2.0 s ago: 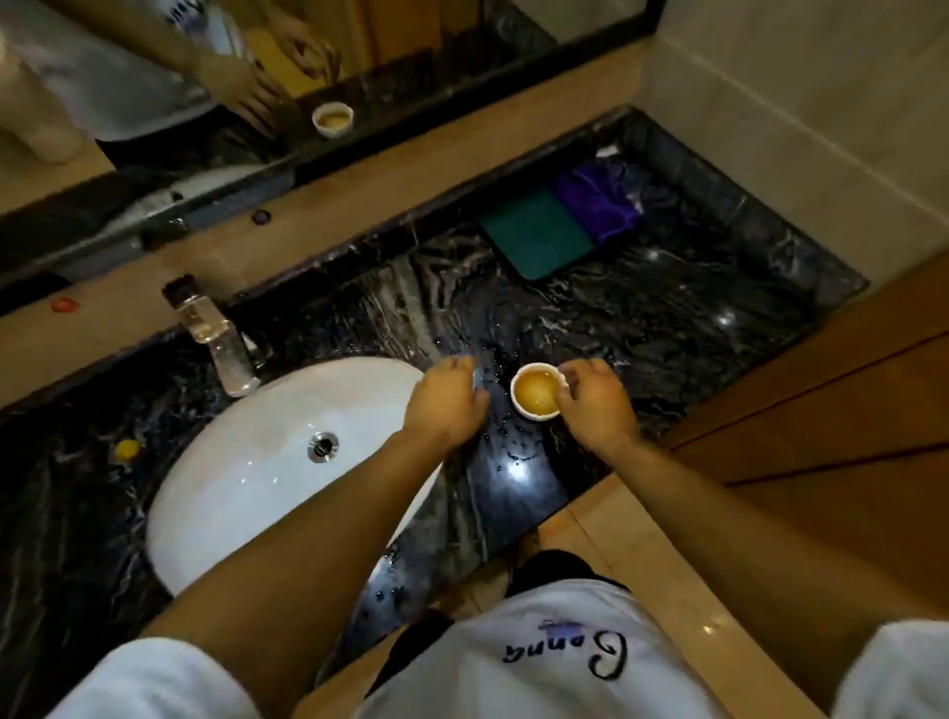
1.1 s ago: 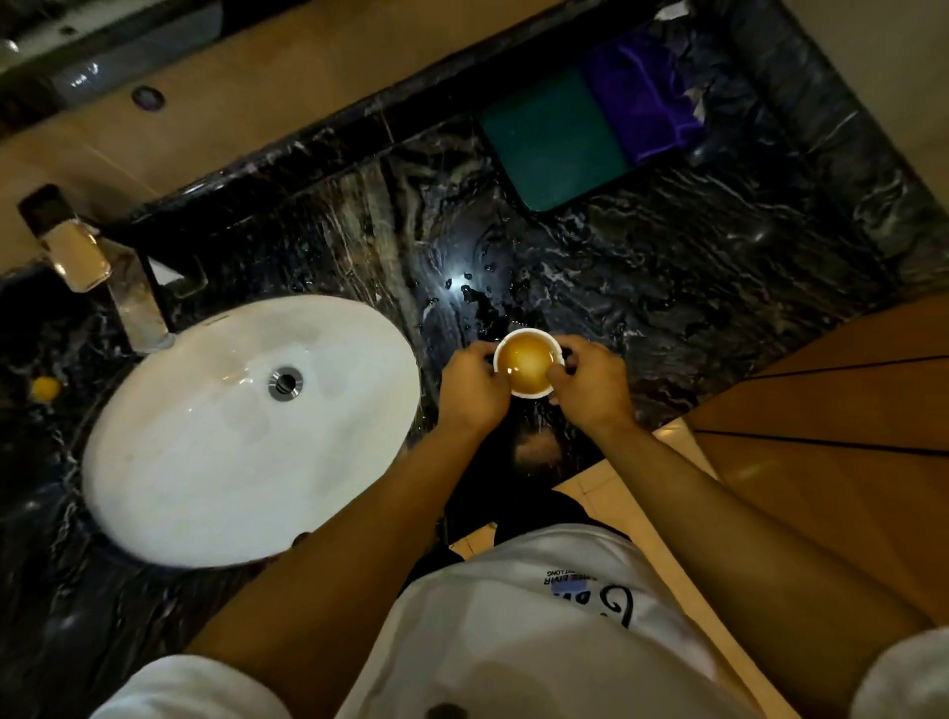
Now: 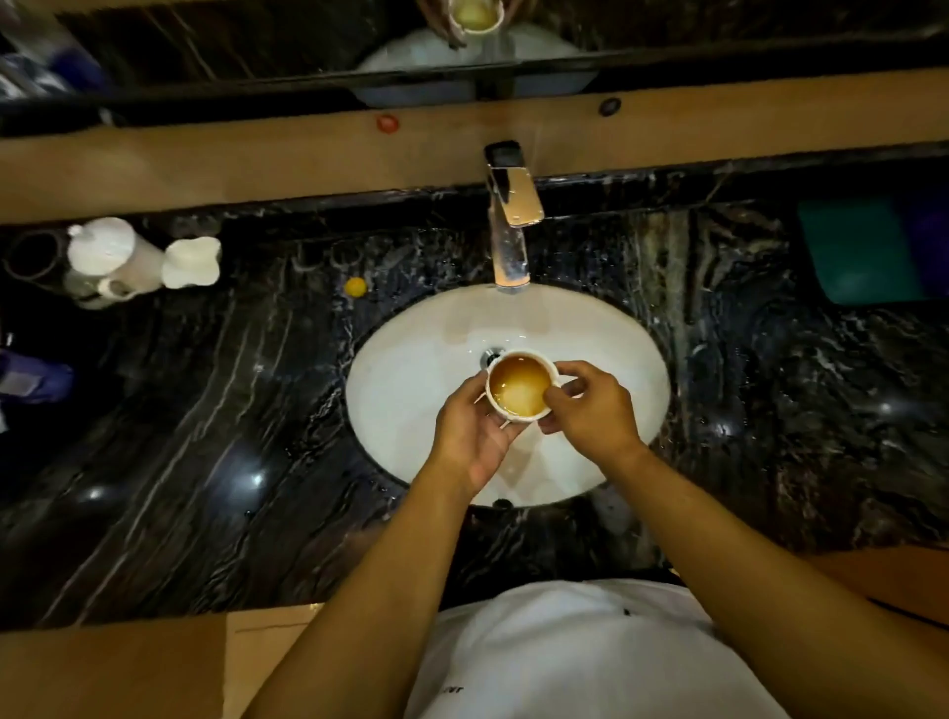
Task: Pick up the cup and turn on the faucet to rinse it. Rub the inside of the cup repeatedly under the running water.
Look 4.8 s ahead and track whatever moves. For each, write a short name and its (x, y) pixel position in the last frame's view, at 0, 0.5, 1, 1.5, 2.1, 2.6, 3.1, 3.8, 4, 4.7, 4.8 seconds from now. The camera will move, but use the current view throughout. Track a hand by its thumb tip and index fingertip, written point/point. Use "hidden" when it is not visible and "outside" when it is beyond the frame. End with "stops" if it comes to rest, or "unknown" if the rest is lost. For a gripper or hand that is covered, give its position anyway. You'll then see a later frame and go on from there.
small white cup: (522, 385) (494, 343) (499, 317) (498, 315) (497, 319) (506, 316) (505, 314) (509, 324) (504, 325) (507, 330) (512, 331)
chrome faucet lever: (515, 187) (515, 187) (503, 174) (503, 173) (504, 171) (503, 174) (514, 183) stops
left hand: (494, 378)/(512, 377) (467, 342)/(482, 340) (474, 318)/(492, 314) (474, 315)/(489, 311) (472, 318)/(489, 315) (479, 314)/(497, 308) (490, 311)/(498, 307) (500, 342)/(502, 325) (494, 333)/(495, 320) (496, 320)/(494, 312) (496, 320)/(501, 311)
right hand: (550, 391)/(549, 369) (553, 191)/(528, 226) (490, 180)/(507, 122) (494, 173)/(501, 129) (492, 173)/(495, 158) (491, 171)/(495, 164) (542, 179)/(539, 184) (510, 312)/(511, 316) (501, 333)/(505, 319) (513, 318)/(514, 322) (518, 310)/(517, 323)

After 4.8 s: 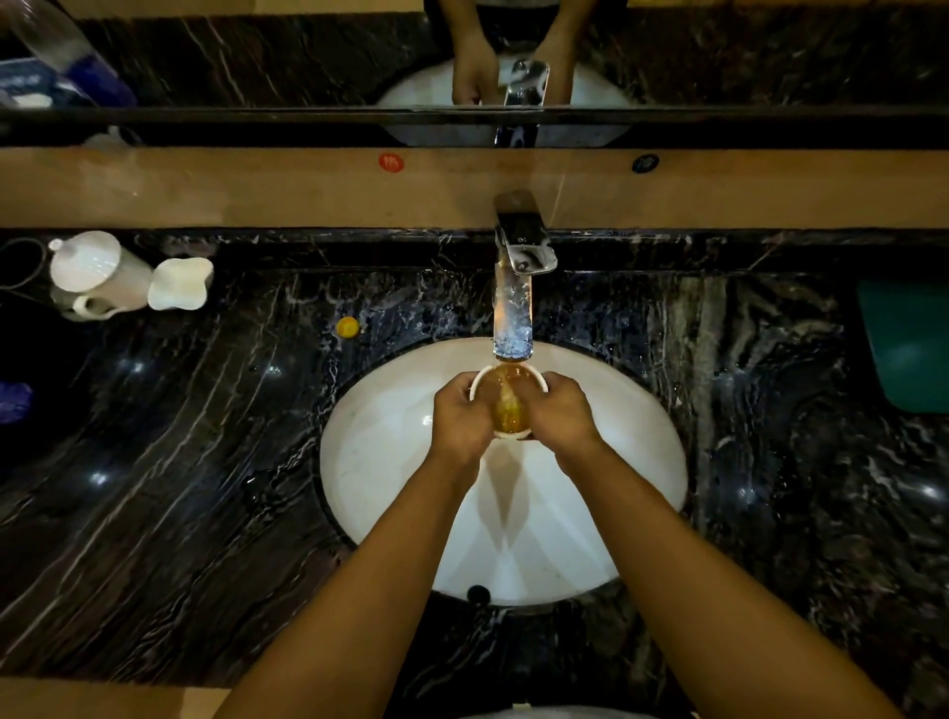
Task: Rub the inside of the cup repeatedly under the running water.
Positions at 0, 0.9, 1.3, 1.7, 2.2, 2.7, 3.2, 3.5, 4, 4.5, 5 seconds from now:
left hand: (492, 385)/(498, 375) (507, 392)/(499, 374) (506, 389)/(509, 366) (509, 400)/(502, 358) (502, 390)/(503, 363) (491, 377)/(502, 368) (505, 370)/(493, 361) (504, 396)/(506, 358) (494, 386)/(508, 370) (496, 382)/(491, 371) (496, 384)/(496, 358)
right hand: (517, 376)/(516, 388) (527, 379)/(516, 379) (522, 384)/(516, 388) (534, 381)/(529, 373) (529, 373)/(517, 382) (508, 390)/(511, 384) (501, 391)/(519, 374) (530, 377)/(522, 374) (498, 376)/(519, 386) (502, 404)/(509, 379) (516, 388)/(511, 370)

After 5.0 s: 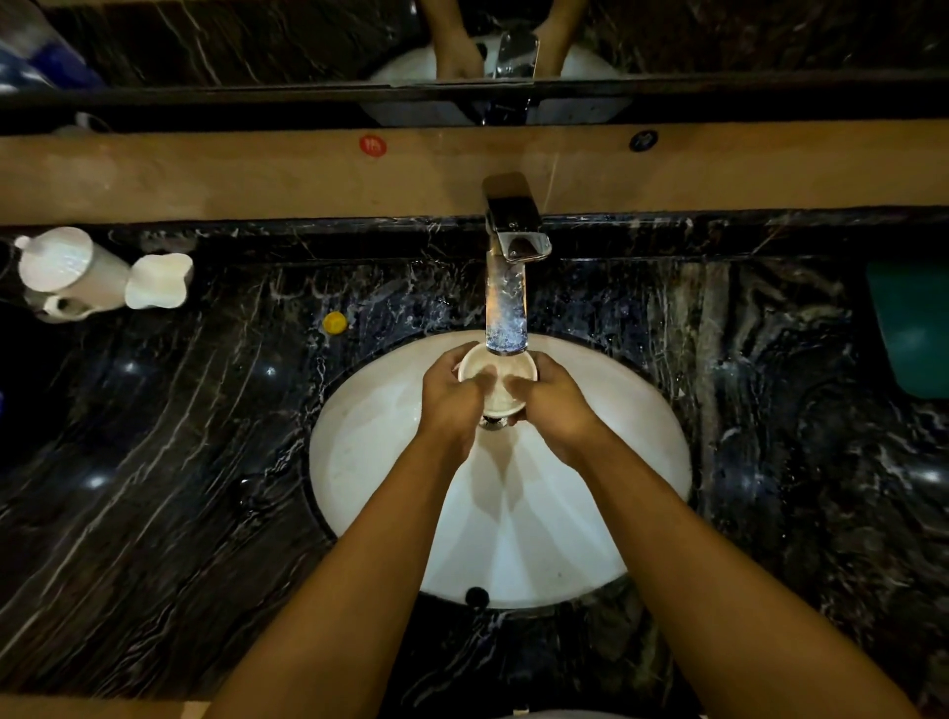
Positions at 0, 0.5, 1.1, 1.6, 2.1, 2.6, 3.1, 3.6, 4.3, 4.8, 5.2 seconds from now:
small white cup: (498, 381) (513, 382) (510, 386) (517, 394) (505, 397) (497, 387) (505, 398) (506, 387) (499, 397) (506, 389) (497, 384)
left hand: (491, 378)/(491, 352) (499, 405)/(510, 359) (501, 399)/(499, 372) (498, 383)/(512, 361) (487, 372)/(499, 363) (472, 372)/(486, 361) (489, 376)/(497, 392) (489, 378)/(490, 376) (504, 385)/(503, 370) (491, 398)/(498, 366) (476, 382)/(489, 368)
right hand: (512, 383)/(506, 364) (526, 365)/(522, 379) (528, 369)/(527, 376) (517, 369)/(524, 391) (511, 366)/(518, 373) (521, 362)/(518, 370) (525, 373)/(515, 382) (532, 368)/(522, 369) (520, 372)/(518, 384) (537, 375)/(530, 365) (527, 385)/(522, 384)

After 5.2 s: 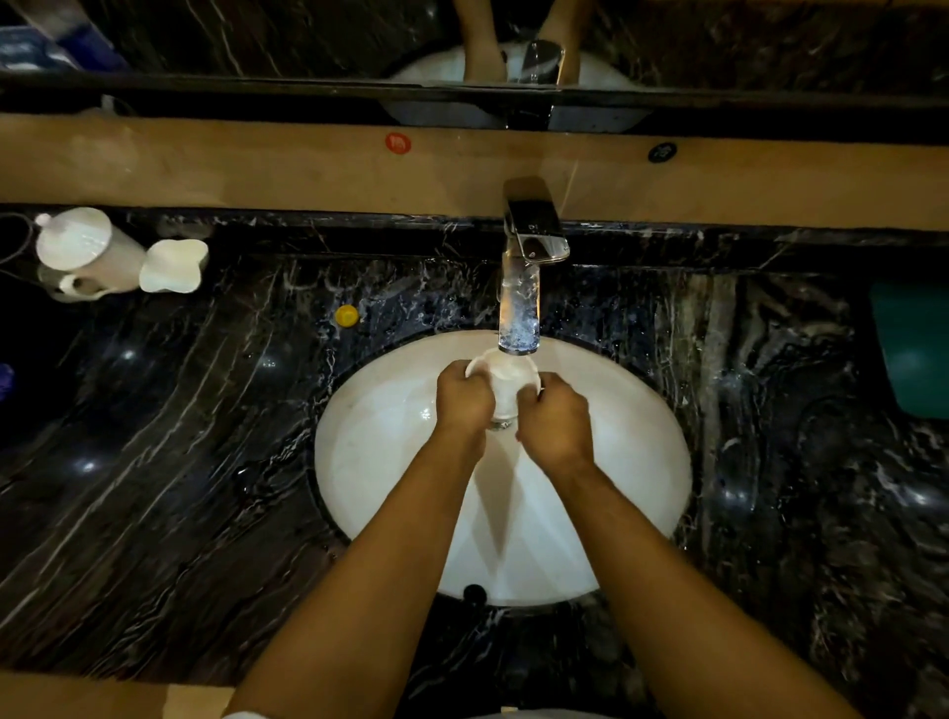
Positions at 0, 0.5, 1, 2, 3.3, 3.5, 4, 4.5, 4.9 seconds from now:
small white cup: (504, 384) (511, 393) (507, 399) (510, 386) (505, 387) (515, 390) (516, 389) (499, 381) (516, 369)
left hand: (484, 380)/(497, 368) (508, 380)/(511, 375) (523, 409)/(514, 377) (490, 384)/(498, 365) (488, 389)/(503, 370) (497, 416)/(510, 373) (502, 384)/(501, 371) (476, 386)/(471, 371) (511, 373)/(529, 377)
right hand: (534, 385)/(528, 385) (539, 374)/(531, 373) (532, 377)/(525, 373) (543, 386)/(539, 377) (534, 392)/(526, 374) (543, 380)/(537, 375) (536, 381)/(531, 375) (516, 382)/(511, 363) (521, 362)/(535, 349)

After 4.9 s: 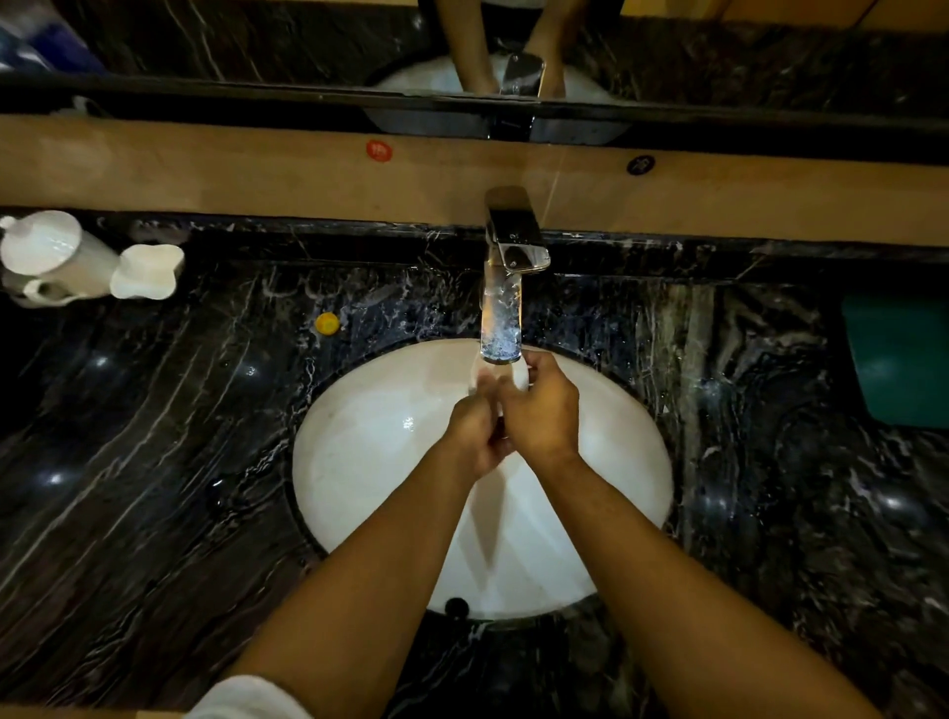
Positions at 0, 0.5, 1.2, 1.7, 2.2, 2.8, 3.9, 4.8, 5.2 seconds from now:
small white cup: (500, 378) (504, 390) (497, 394) (494, 393) (492, 391) (495, 391) (494, 397) (482, 401) (486, 424)
left hand: (494, 382)/(513, 386) (488, 386)/(498, 361) (497, 378)/(505, 370) (468, 355)/(492, 364) (475, 366)/(496, 364) (493, 364)/(491, 364) (475, 369)/(497, 382) (475, 376)/(491, 382) (488, 370)/(499, 389)
right hand: (504, 372)/(518, 358) (518, 376)/(515, 382) (509, 402)/(511, 368) (509, 368)/(495, 383) (513, 365)/(503, 373) (507, 375)/(501, 361) (508, 359)/(490, 374) (494, 369)/(476, 373) (494, 379)/(473, 387)

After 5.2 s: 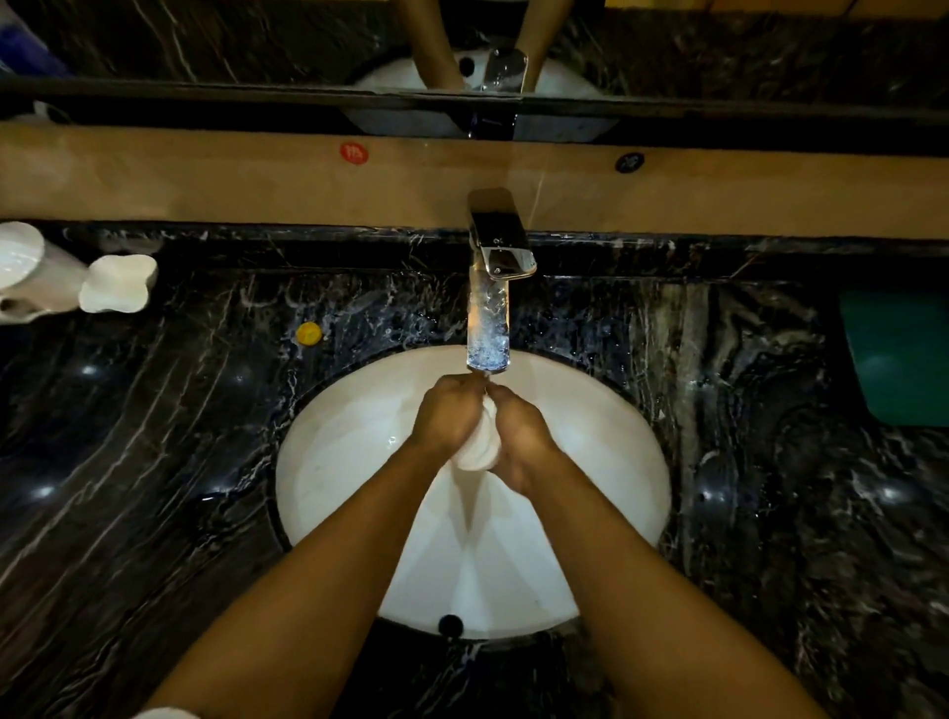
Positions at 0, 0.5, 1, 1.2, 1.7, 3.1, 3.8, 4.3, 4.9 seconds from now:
small white cup: (477, 434) (469, 413) (475, 405) (475, 411) (479, 406) (472, 401) (491, 398) (476, 400) (477, 398)
left hand: (478, 378)/(490, 398) (452, 383)/(471, 388) (458, 391)/(476, 388) (458, 378)/(475, 385) (468, 383)/(485, 384) (470, 368)/(477, 378) (493, 368)/(499, 378) (471, 365)/(474, 373) (470, 387)/(492, 376)
right hand: (484, 387)/(463, 396) (474, 383)/(455, 386) (492, 368)/(471, 377) (489, 384)/(469, 387) (496, 370)/(473, 381) (477, 401)/(479, 419) (499, 397)/(504, 390) (491, 381)/(481, 390) (487, 409)/(486, 407)

